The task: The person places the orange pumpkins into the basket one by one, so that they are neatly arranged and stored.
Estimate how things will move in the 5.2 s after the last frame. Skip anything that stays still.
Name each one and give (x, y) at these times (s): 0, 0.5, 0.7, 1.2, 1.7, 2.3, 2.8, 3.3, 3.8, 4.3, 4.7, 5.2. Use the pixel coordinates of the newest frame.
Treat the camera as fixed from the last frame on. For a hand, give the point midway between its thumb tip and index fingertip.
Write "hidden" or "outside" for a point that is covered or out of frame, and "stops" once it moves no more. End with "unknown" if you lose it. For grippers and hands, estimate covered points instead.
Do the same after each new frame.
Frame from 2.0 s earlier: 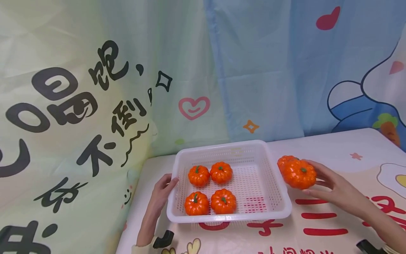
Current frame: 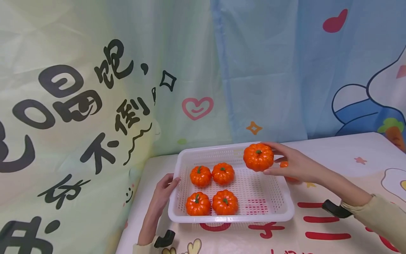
small orange pumpkin: (258, 157) (250, 157) (248, 161) (243, 165) (241, 168) (243, 170) stops
right hand: (266, 156) (257, 157) (253, 160) (246, 166) (245, 167) (248, 170) (252, 172) (252, 171) (250, 170) (249, 168) (255, 162) (271, 158)

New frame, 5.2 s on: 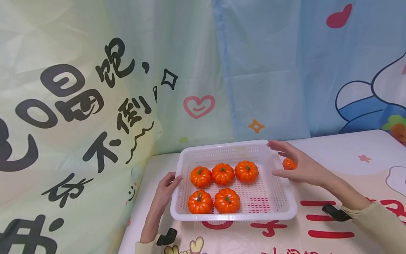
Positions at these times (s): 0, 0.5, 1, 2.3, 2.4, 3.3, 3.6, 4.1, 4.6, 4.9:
small orange pumpkin: (294, 168) (294, 168) (294, 168) (295, 167) (296, 167) (296, 158) (294, 155) (293, 152) (287, 151) (280, 154)
right hand: (274, 156) (291, 155) (298, 158) (296, 166) (296, 166) (298, 156) (296, 154) (296, 151) (290, 151) (283, 154)

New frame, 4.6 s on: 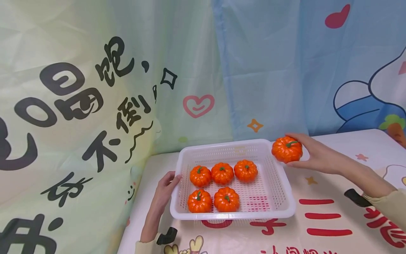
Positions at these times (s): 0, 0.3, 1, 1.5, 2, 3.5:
small orange pumpkin: (287, 150) (280, 152) (266, 166) (257, 182) (254, 192) (255, 198)
right hand: (289, 150) (282, 153) (267, 167) (257, 180) (256, 192) (255, 195)

